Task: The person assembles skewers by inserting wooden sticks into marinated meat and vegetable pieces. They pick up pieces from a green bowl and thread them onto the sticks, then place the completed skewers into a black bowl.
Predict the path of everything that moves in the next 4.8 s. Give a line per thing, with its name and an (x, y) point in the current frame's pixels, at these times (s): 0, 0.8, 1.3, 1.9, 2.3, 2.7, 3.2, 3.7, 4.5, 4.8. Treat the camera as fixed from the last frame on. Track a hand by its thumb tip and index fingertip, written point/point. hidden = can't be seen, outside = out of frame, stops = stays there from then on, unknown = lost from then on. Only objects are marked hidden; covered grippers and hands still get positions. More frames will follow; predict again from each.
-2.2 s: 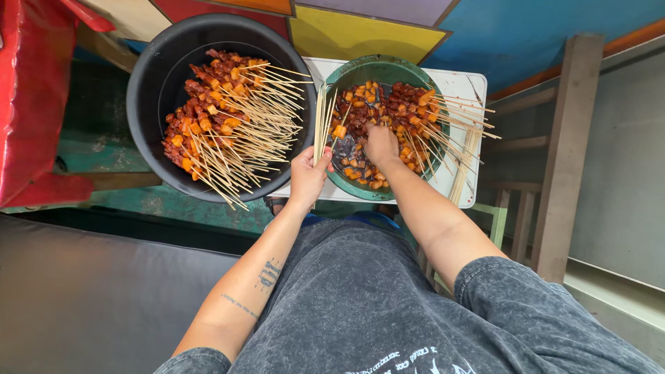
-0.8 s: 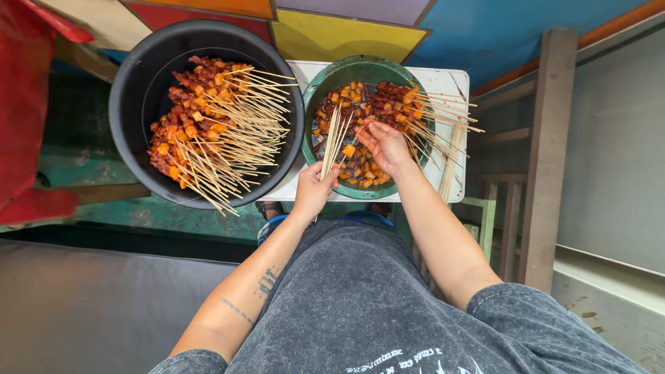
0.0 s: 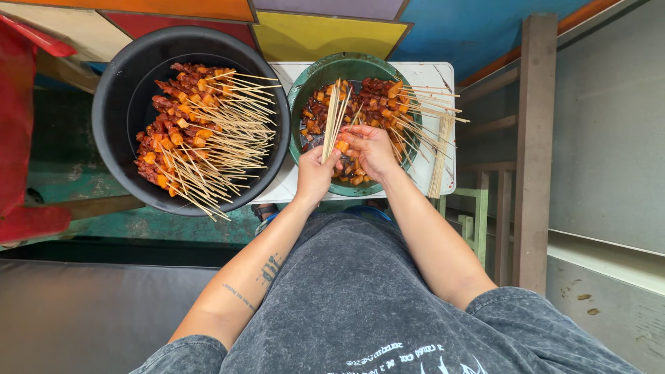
bundle of wooden sticks: (332, 125) (335, 135) (331, 127) (284, 126) (286, 130) (289, 135) (310, 137) (330, 134) (321, 128) (310, 131)
meat skewer with orange cube: (346, 137) (348, 147) (346, 139) (303, 131) (303, 136) (306, 140) (327, 144) (345, 142) (350, 128) (388, 97)
left hand: (339, 150)/(342, 155) (340, 163)/(343, 163) (338, 151)/(341, 157) (298, 146)/(301, 154) (298, 152)/(301, 158) (300, 155)/(304, 160) (318, 164)/(319, 167) (335, 161)/(338, 164) (326, 154)/(333, 157) (316, 158)/(321, 159)
right hand: (348, 135)/(344, 129) (376, 106)/(372, 101) (353, 120)/(348, 114) (326, 154)/(332, 146) (337, 143)/(334, 138) (338, 137)/(338, 130) (347, 113)/(341, 108) (362, 115)/(356, 112) (351, 126)/(350, 118) (395, 105)/(389, 98)

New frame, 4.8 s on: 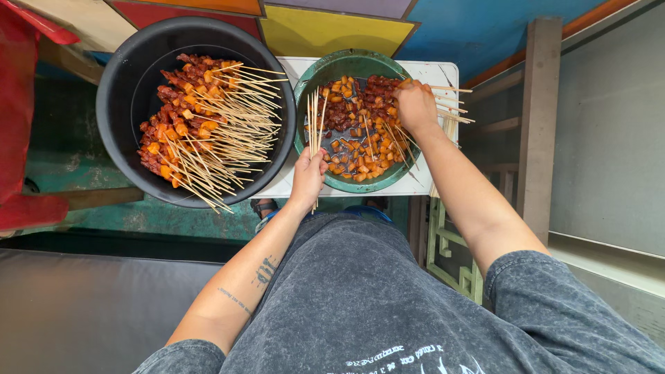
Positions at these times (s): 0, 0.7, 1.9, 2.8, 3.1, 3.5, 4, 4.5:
bundle of wooden sticks: (314, 127) (318, 131) (334, 129) (296, 116) (290, 118) (286, 121) (289, 123) (321, 128)
meat skewer with orange cube: (323, 116) (338, 123) (354, 138) (316, 117) (309, 119) (305, 123) (307, 126) (339, 133)
left hand: (320, 153)/(325, 155) (327, 155)/(328, 153) (341, 156)/(342, 155) (311, 137)/(314, 136) (305, 140)/(307, 139) (300, 144)/(302, 142) (302, 145)/(305, 144) (328, 153)/(331, 154)
right hand: (400, 102)/(394, 95) (380, 164)/(379, 162) (380, 112)/(381, 99) (331, 135)/(326, 127) (319, 153)/(322, 145) (320, 141)/(320, 138) (313, 147)/(315, 139) (360, 105)/(357, 104)

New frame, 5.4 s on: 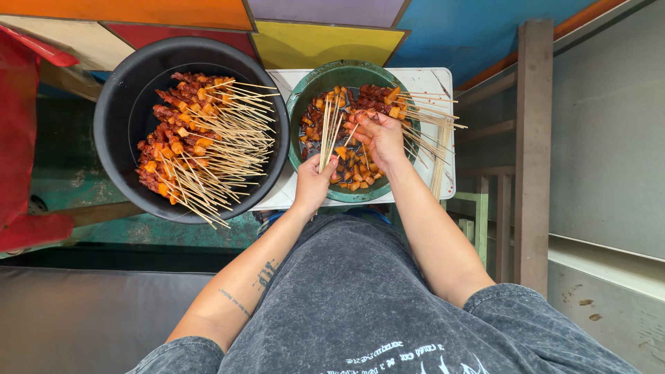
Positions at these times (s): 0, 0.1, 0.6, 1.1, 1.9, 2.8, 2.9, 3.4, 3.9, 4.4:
bundle of wooden sticks: (328, 135) (328, 134) (323, 123) (331, 128) (329, 128) (267, 145) (270, 147) (303, 144) (321, 137) (322, 132)
meat skewer with orange cube: (347, 142) (347, 141) (343, 129) (352, 134) (347, 138) (287, 144) (290, 147) (323, 149) (342, 141) (344, 132)
left hand: (336, 161)/(339, 160) (337, 160)/(340, 162) (335, 147)/(337, 148) (339, 155)/(342, 156) (340, 152)/(343, 154) (284, 163)/(287, 165) (285, 166)/(289, 168) (313, 169)/(317, 173) (330, 162)/(333, 164) (328, 154)/(335, 159)
right hand: (362, 116)/(358, 115) (360, 119)/(355, 117) (345, 130)/(341, 130) (371, 103)/(366, 103) (356, 121)/(350, 123) (308, 154)/(305, 148) (312, 151)/(308, 144) (341, 114)/(336, 112) (354, 119)/(350, 116) (352, 129)/(353, 124)

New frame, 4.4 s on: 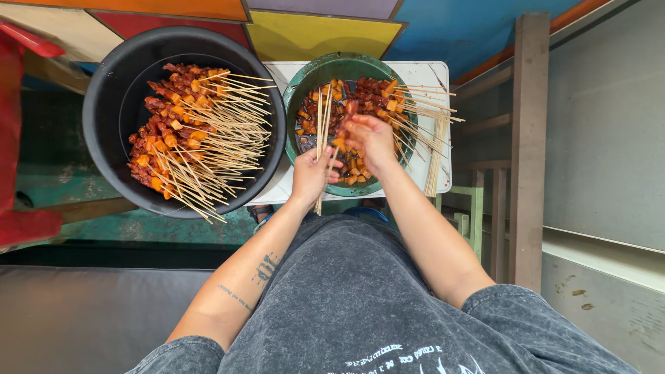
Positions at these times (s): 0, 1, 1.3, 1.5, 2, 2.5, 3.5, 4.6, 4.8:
bundle of wooden sticks: (322, 127) (298, 135) (297, 137) (306, 136) (320, 131) (320, 130) (282, 125) (280, 130) (282, 132)
meat skewer with orange cube: (345, 127) (383, 94) hidden hidden hidden hidden hidden hidden hidden
meat skewer with orange cube: hidden (318, 131) (317, 138) (324, 141) (337, 138) (336, 139) (300, 125) (299, 133) (300, 135)
left hand: (329, 149)/(336, 154) (312, 156)/(312, 156) (307, 164)/(309, 160) (312, 166)/(314, 160) (327, 158)/(329, 155) (327, 157)/(329, 154) (296, 145)/(300, 145) (293, 151)/(298, 152) (295, 153)/(299, 154)
right hand: (353, 124)/(353, 118) (354, 141)/(352, 140) (356, 144)/(349, 140) (346, 131)/(345, 124) (359, 116)/(355, 108) (353, 117)/(351, 102) (334, 110)/(327, 104) (339, 109)/(337, 102) (334, 118)/(331, 106)

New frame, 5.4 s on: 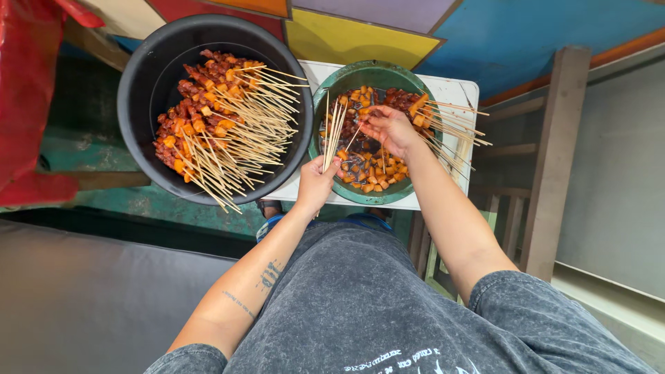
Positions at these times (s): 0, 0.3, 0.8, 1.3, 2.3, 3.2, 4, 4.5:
bundle of wooden sticks: (332, 135) (342, 137) (349, 135) (350, 136) (364, 133) stops
meat skewer with orange cube: (349, 143) (359, 144) (365, 146) (366, 146) (379, 143) stops
left hand: (338, 161)/(342, 163) (346, 162)/(350, 163) (352, 164)/(355, 162) (356, 161)/(358, 164) (370, 160)/(374, 163) (367, 155)/(370, 157) (363, 162)/(367, 164) (367, 159)/(372, 161)
right hand: (371, 118)/(368, 109) (375, 122)/(376, 116) (388, 119)/(390, 106) (386, 121)/(390, 109) (396, 119)/(398, 112) (403, 108)/(402, 107) (394, 112)/(390, 114) (399, 113)/(395, 115)

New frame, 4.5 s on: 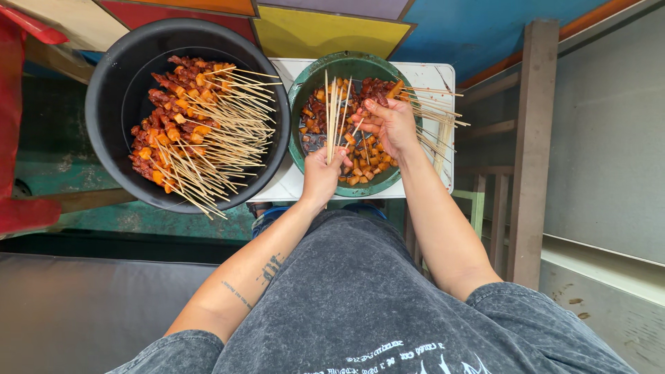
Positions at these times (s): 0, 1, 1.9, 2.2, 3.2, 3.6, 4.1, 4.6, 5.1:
bundle of wooden sticks: (334, 123) (329, 121) (330, 116) (305, 112) (301, 127) (316, 127) (323, 128) (322, 122) (306, 125)
meat skewer with orange cube: (354, 132) (355, 123) (351, 122) (327, 118) (325, 128) (339, 131) (344, 131) (346, 120) (373, 82)
left hand: (344, 151)/(349, 152) (345, 146)/(348, 148) (349, 138)/(354, 140) (324, 132)/(329, 133) (317, 150)/(320, 152) (329, 153)/(331, 156) (334, 153)/(337, 154) (336, 147)/(340, 149) (313, 147)/(324, 153)
right hand: (370, 101)/(366, 104) (377, 93)/(369, 92) (362, 105)/(353, 108) (354, 93)/(346, 94) (341, 104)/(342, 101) (356, 97)/(351, 96) (358, 108)/(354, 106) (357, 116)/(355, 111) (380, 87)/(373, 79)

